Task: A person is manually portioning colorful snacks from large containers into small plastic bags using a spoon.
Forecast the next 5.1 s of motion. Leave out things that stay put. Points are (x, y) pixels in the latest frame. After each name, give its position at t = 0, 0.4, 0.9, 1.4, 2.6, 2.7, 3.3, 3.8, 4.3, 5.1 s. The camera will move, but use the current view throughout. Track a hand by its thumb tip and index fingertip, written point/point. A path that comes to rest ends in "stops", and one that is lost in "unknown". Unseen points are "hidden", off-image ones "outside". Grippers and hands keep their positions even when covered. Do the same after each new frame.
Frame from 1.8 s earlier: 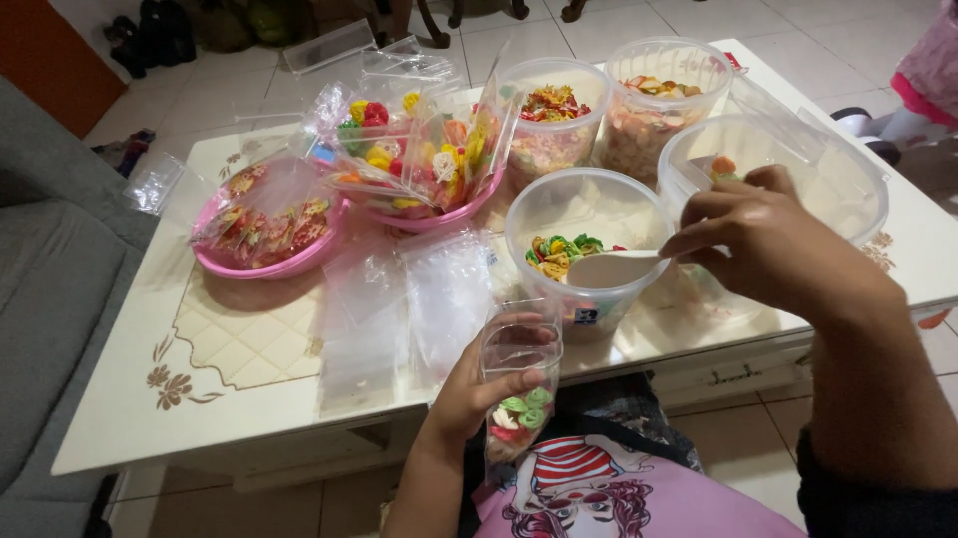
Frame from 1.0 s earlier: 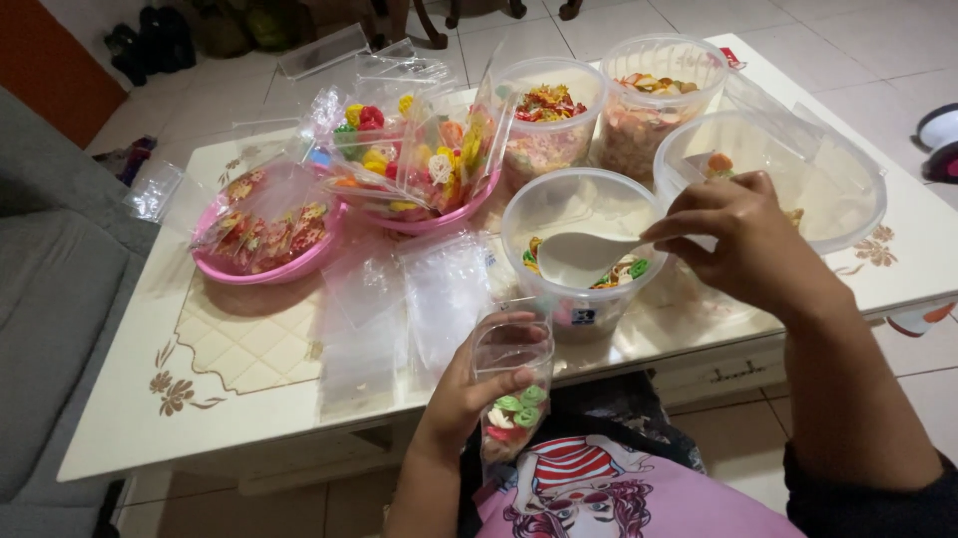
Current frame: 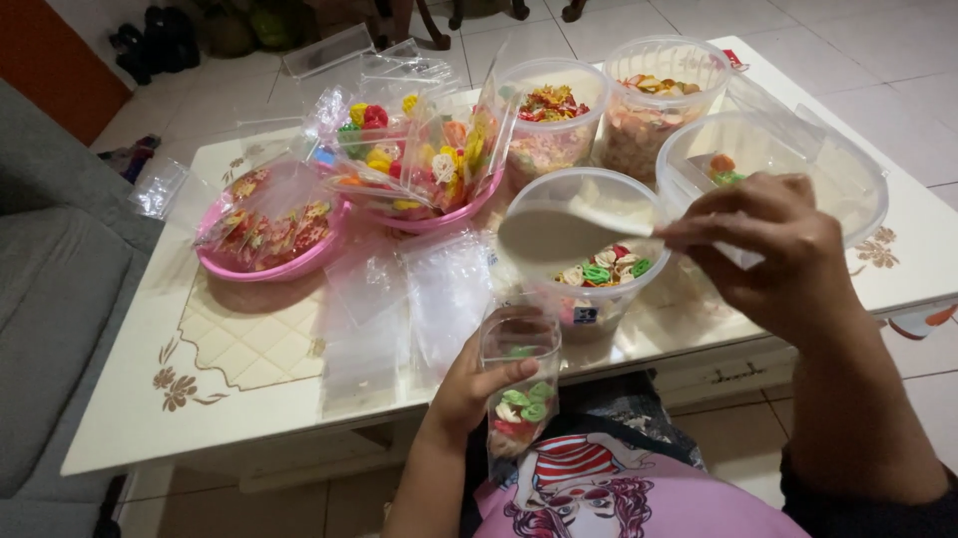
white plastic spoon: (576, 239) (595, 252) (588, 254) (599, 252) (568, 279) (564, 284) (625, 229) (617, 265) (601, 254) (586, 260)
small clear zip bag: (521, 389) (516, 378) (503, 371) (510, 393) (521, 397) stops
left hand: (538, 367)/(540, 318) (457, 329)/(505, 281) (465, 340)/(494, 289) (523, 391)/(534, 323) (534, 377)/(549, 331) (532, 376)/(541, 320) (529, 381)/(541, 331) (531, 380)/(545, 330) (533, 379)/(547, 331) (533, 376)/(540, 323)
right hand: (677, 246)/(672, 241) (642, 251)/(640, 229) (622, 257)/(634, 231) (631, 239)/(631, 239) (650, 278)/(648, 270) (644, 282)/(644, 275) (675, 221)/(666, 228) (662, 255)/(661, 254) (665, 246)/(663, 240) (672, 259)/(673, 252)

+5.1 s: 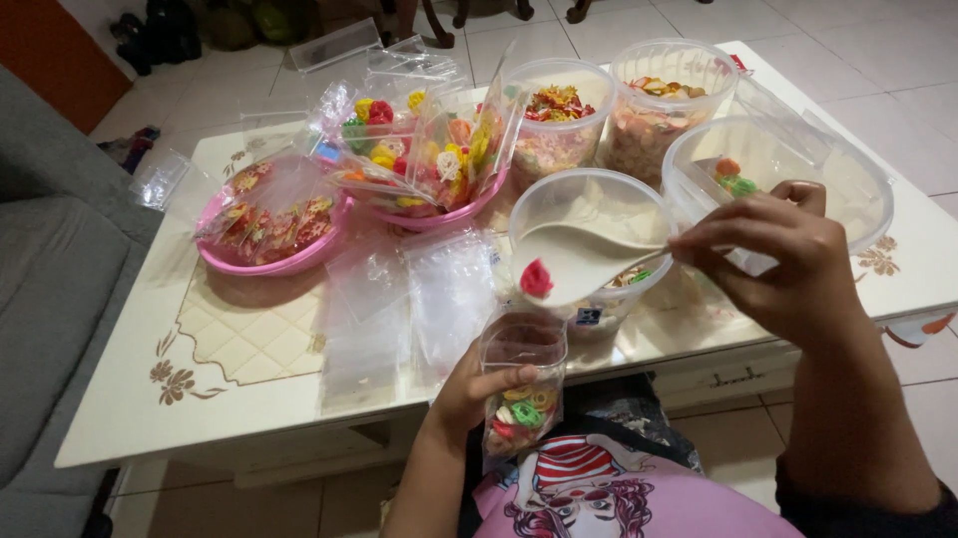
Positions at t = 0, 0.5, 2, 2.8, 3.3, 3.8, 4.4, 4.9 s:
white plastic spoon: (591, 260) (610, 259) (637, 252) stops
small clear zip bag: (522, 395) (518, 384) (554, 321) (551, 321) (556, 329) (560, 327) (566, 333) (554, 350)
left hand: (536, 375)/(544, 322) (500, 365)/(529, 307) (568, 380)/(552, 331) (571, 374)/(549, 360) (574, 392)/(555, 369) (585, 379)/(572, 367) (594, 380)/(574, 373) (570, 365)/(559, 351)
right hand: (678, 260)/(679, 253) (643, 262)/(641, 244) (572, 357)/(569, 319) (568, 374)/(559, 321) (578, 367)/(570, 329) (568, 353)/(567, 331) (572, 355)/(576, 341) (577, 369)/(574, 361)

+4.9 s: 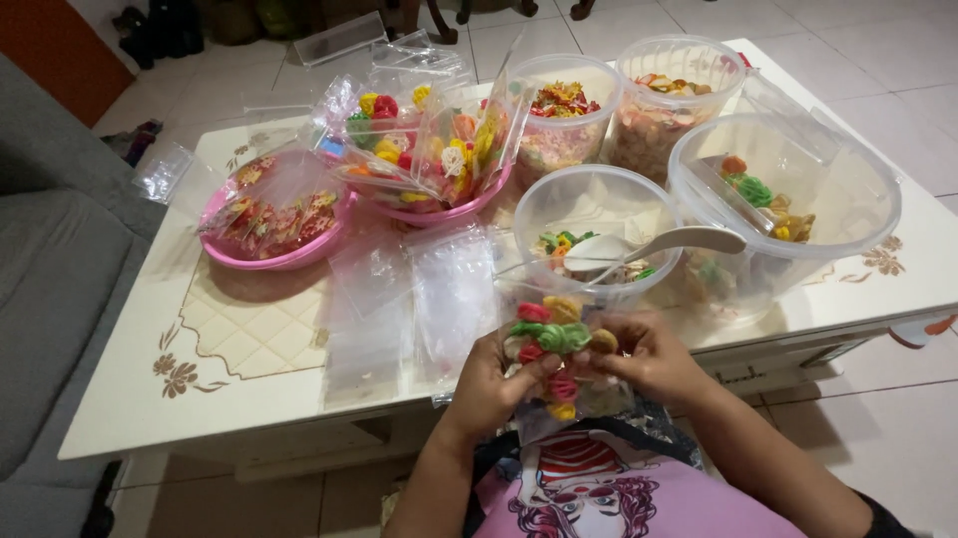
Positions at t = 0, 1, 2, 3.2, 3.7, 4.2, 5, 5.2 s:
small clear zip bag: (557, 344) (552, 354) (557, 350) (559, 326) (554, 316) (553, 325) (557, 347) (558, 347)
left hand: (573, 359)/(563, 344) (562, 350)/(554, 337) (558, 348)/(550, 341) (542, 333)/(532, 340) (567, 359)/(550, 330) (551, 346)/(545, 334) (561, 351)/(548, 348) (560, 352)/(550, 348)
right hand: (579, 362)/(577, 355) (563, 364)/(567, 350) (568, 349)/(566, 321) (569, 361)/(570, 335) (565, 353)/(565, 330) (565, 363)/(555, 330) (568, 362)/(572, 347) (566, 356)/(572, 345)

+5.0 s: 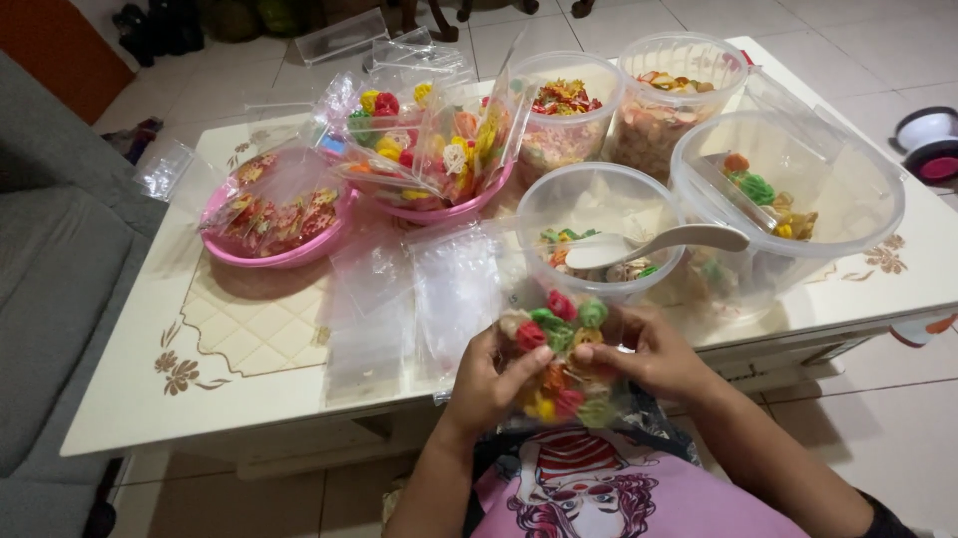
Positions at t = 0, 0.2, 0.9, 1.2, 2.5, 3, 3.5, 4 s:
small clear zip bag: (560, 347) (560, 347) (559, 348) (567, 355) (577, 372) (577, 373) (572, 377) (569, 383)
left hand: (564, 351)/(551, 347) (563, 352)/(552, 347) (549, 340)/(547, 338) (568, 356)/(556, 358) (573, 347)/(569, 365) (556, 342)/(557, 349) (533, 319)/(542, 339) (519, 320)/(525, 328)

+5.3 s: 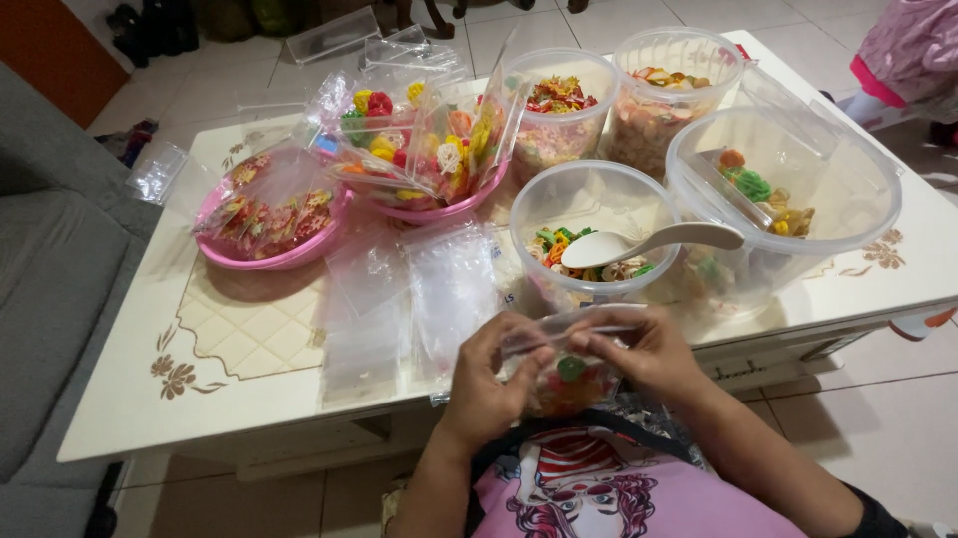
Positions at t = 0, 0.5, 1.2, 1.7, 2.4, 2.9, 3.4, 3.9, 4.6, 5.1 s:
small clear zip bag: (564, 371) (556, 371) (558, 370) (549, 366) (549, 372) (543, 381) (771, 226) (711, 169) stops
small clear zip bag: hidden hidden hidden hidden hidden hidden hidden (456, 283) (453, 289) (511, 351)
left hand: (549, 351)/(547, 347) (549, 353)/(545, 353) (543, 348)/(550, 347) (525, 347)/(534, 345) (535, 352)/(530, 355) (520, 369)/(536, 364) (496, 350)/(491, 307) (475, 329)/(475, 309) (455, 322)/(459, 300) (413, 379)/(447, 370)
right hand: (577, 345)/(570, 336) (567, 349)/(562, 339) (561, 345)/(560, 340) (568, 345)/(566, 324) (579, 352)/(573, 337) (587, 353)/(577, 341) (756, 294)/(769, 275) (797, 164)/(834, 133) (680, 282)/(680, 273) (593, 349)/(579, 290)

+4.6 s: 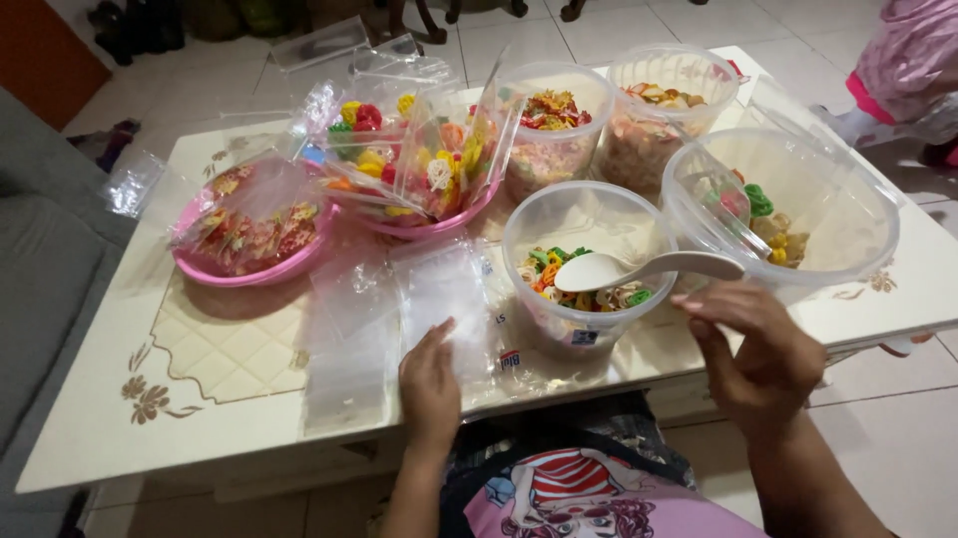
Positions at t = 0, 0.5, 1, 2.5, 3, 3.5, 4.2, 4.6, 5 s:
white plastic spoon: (635, 271) (635, 271) (635, 271) (607, 280) (591, 255) (599, 248) (585, 283) (598, 229) (584, 267)
small clear zip bag: (446, 311) (509, 390) (553, 393) (501, 383) (479, 371) (490, 372) (501, 355) (494, 357) (491, 358)
left hand: (448, 346)/(452, 323) (403, 417)/(440, 406) (582, 485)/(521, 361) (547, 409)/(506, 381) (513, 401)/(450, 353) (526, 393)/(467, 336) (533, 370)/(477, 317) (527, 368)/(472, 319) (526, 371)/(470, 318)
right hand: (689, 317)/(690, 308) (598, 389)/(583, 325) (578, 405)/(583, 401) (633, 303)/(636, 286) (621, 238)/(617, 233) (667, 248)/(674, 240) (669, 274)/(683, 274) (680, 231)/(686, 242) (633, 258)/(636, 253)

